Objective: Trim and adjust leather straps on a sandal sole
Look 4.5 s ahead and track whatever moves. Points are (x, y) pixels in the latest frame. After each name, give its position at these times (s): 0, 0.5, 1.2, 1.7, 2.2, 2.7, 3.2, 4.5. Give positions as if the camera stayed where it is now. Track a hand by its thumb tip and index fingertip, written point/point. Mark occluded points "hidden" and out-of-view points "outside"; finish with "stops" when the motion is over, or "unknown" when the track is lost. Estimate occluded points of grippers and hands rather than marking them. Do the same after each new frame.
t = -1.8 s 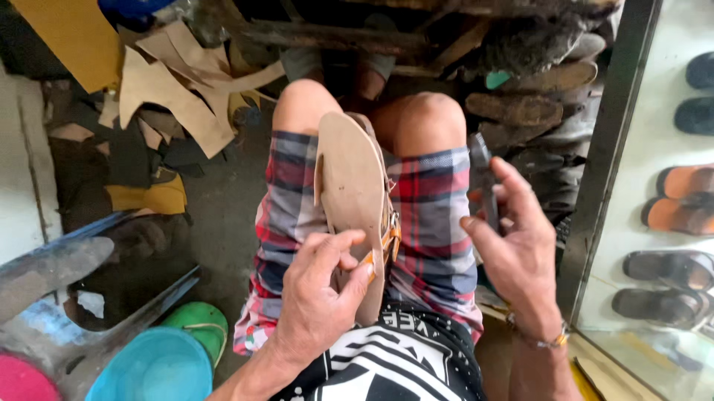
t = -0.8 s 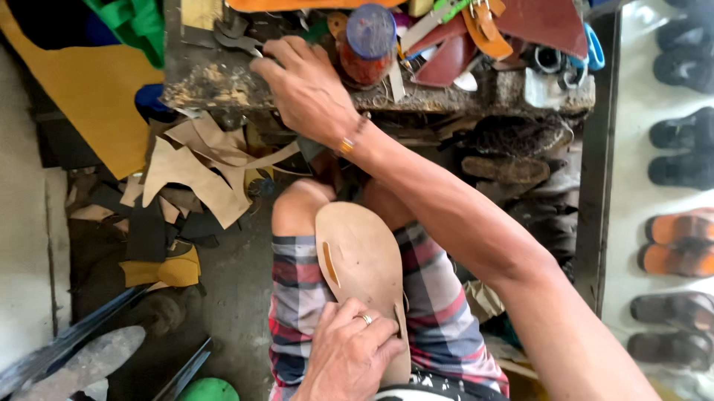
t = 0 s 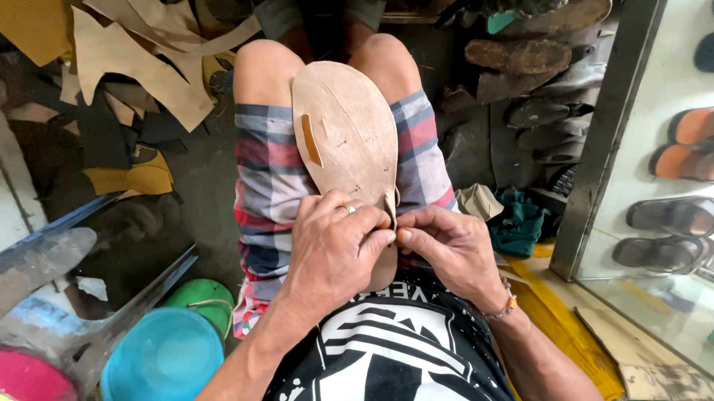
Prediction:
left hand: (397, 232)/(386, 229) (397, 224)/(392, 228) (397, 225)/(388, 229) (391, 222)/(389, 225) (400, 231)/(383, 225) (398, 230)/(384, 235) (392, 221)/(381, 237) (388, 246)/(385, 267)
right hand: (400, 231)/(398, 222) (402, 224)/(401, 222) (400, 231)/(400, 224) (403, 217)/(398, 219) (403, 226)/(399, 228) (391, 243)/(394, 223) (396, 225)/(396, 226) (394, 248)/(389, 239)

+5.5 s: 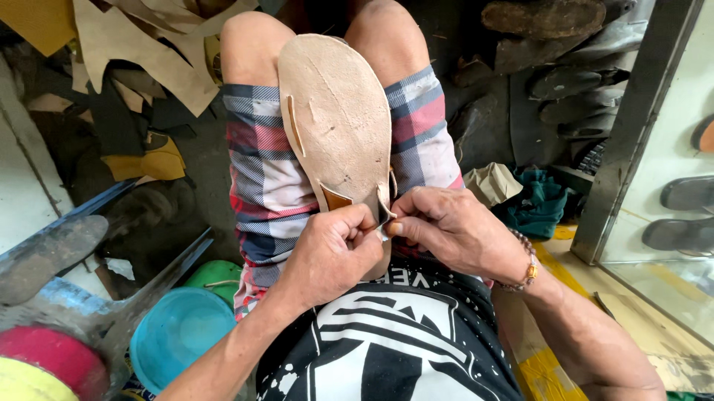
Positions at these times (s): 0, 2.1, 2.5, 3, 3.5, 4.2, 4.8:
tan leather sandal sole with straps: (344, 149) (358, 163) (365, 168) (368, 171) (365, 170) (367, 176) (360, 178)
green utility knife: hidden (641, 1) (498, 272) (486, 267) (469, 253) (494, 188) (476, 192)
small pale blue-gray lining piece: (380, 232) (430, 194) (433, 197) (434, 201) (431, 201) (432, 210) (425, 221)
left hand: (381, 236)/(367, 251) (435, 202)/(451, 232) (439, 212)/(449, 237) (442, 209)/(450, 241) (437, 213)/(446, 239) (438, 220)/(439, 252) (429, 236)/(428, 264)
right hand: (391, 221)/(395, 221) outside (489, 297)/(503, 252) (487, 293)/(487, 251) (475, 281)/(476, 245) (459, 216)/(501, 152) (455, 208)/(478, 162)

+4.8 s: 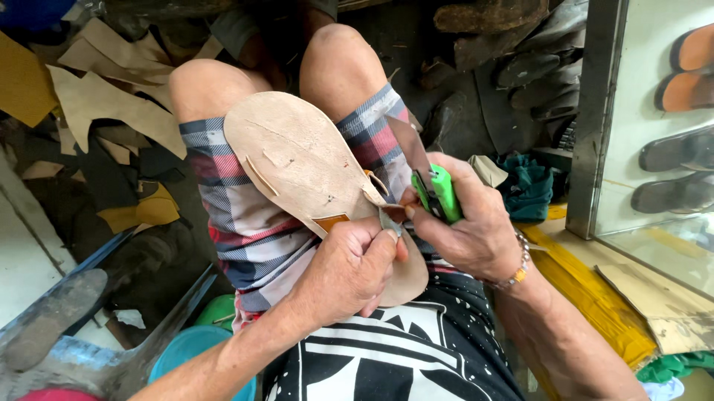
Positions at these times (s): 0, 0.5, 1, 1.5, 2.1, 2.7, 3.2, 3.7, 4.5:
green utility knife: (431, 187) (444, 254) (436, 255) (432, 254) (432, 252) (420, 245) (419, 173) (415, 150) (428, 257)
small pale blue-gray lining piece: (388, 222) (371, 211) (384, 214) (380, 210) (378, 208) (380, 207) (382, 211) (384, 224) (382, 223)
left hand: (393, 236)/(398, 262) (383, 225)/(394, 247) (385, 217)/(392, 245) (384, 216)/(385, 251) (383, 214)/(371, 251) (382, 212)/(390, 244) (386, 217)/(372, 245) (375, 227)/(354, 257) (378, 223)/(368, 258)
right hand: (416, 205)/(426, 159) (446, 282)/(450, 232) (442, 277)/(436, 237) (438, 272)/(432, 236) (440, 272)/(433, 237) (434, 265)/(423, 228) (394, 207)/(411, 125) (397, 194)/(413, 127) (438, 277)/(426, 237)

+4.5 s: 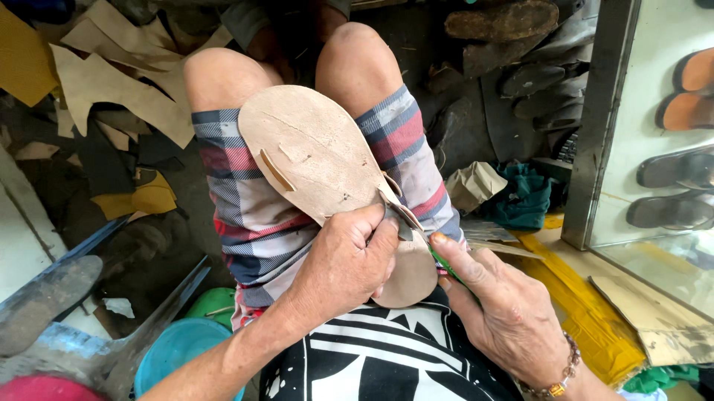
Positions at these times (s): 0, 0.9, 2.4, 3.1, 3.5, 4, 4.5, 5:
green utility knife: (440, 258) (425, 237) (471, 248) (441, 276) (426, 252) (436, 263) (443, 184) (437, 169)
left hand: (393, 221)/(382, 256) (395, 220)/(380, 256) (403, 239)/(361, 260) (403, 239)/(380, 268) (400, 232)/(400, 258) (401, 234)/(407, 257) (388, 239)/(367, 258) (380, 246)/(360, 265)
right hand: (448, 279)/(439, 238) (440, 271)/(423, 229) (457, 288)/(479, 212) (449, 311)/(446, 262) (442, 299)/(434, 252) (448, 307)/(441, 263) (429, 218)/(450, 146) (418, 212)/(437, 143)

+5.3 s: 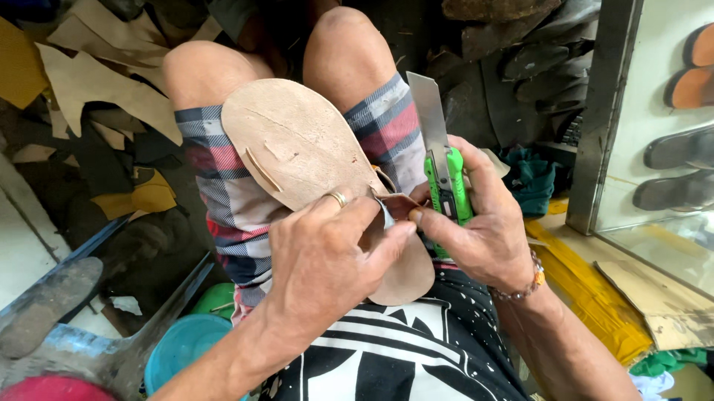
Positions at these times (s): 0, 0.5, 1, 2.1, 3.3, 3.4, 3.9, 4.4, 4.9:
green utility knife: (442, 170) (461, 283) (444, 269) (509, 256) (457, 252) (429, 256) (420, 245) (417, 244) (403, 218)
left hand: (407, 222)/(367, 229) (389, 203)/(368, 218) (388, 199)/(377, 213) (386, 224)/(362, 232) (374, 209)/(364, 219) (375, 210)/(365, 221) (374, 205)/(362, 225) stops
right hand: (419, 211)/(446, 141) (472, 328)/(468, 261) (455, 302)/(439, 250) (484, 297)/(516, 208) (448, 288)/(465, 213) (431, 296)/(431, 234) (423, 279)/(420, 222) (425, 282)/(419, 229) (408, 257)/(401, 208)

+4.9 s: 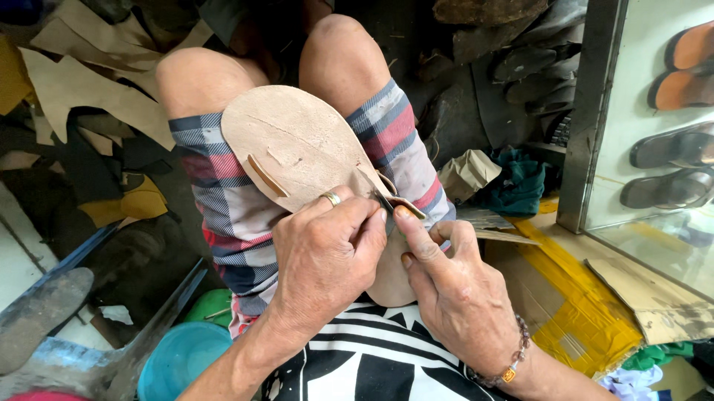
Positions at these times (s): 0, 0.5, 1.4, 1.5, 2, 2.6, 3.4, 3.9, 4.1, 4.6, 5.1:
green utility knife: (404, 223) (432, 156) (443, 146) (445, 155) (446, 164) (430, 254) (419, 248) (425, 260) (430, 265) (438, 272) (470, 225)
small pale blue-gray lining piece: hidden hidden (383, 226) (382, 225) (385, 222) (378, 225) (376, 225) (375, 228) (377, 230) (355, 257) hidden
left hand: (378, 211)/(364, 234) (373, 214)/(364, 228) (369, 221)/(354, 234) (380, 222)/(363, 231) (380, 224)/(362, 240) (362, 223)/(354, 237) (357, 226)/(353, 236) (353, 231)/(351, 239) (357, 231)/(355, 239) (345, 248)/(329, 264) (189, 264)/(196, 227)
right hand: (410, 261)/(402, 213) (403, 201)/(447, 115) (408, 197)/(431, 123) (409, 204)/(433, 128) (404, 212)/(427, 146) (440, 289)/(430, 233) (435, 283)/(418, 234) (448, 303)/(430, 254) (456, 314)/(438, 264) (460, 312)/(445, 267) (436, 277)/(482, 185)

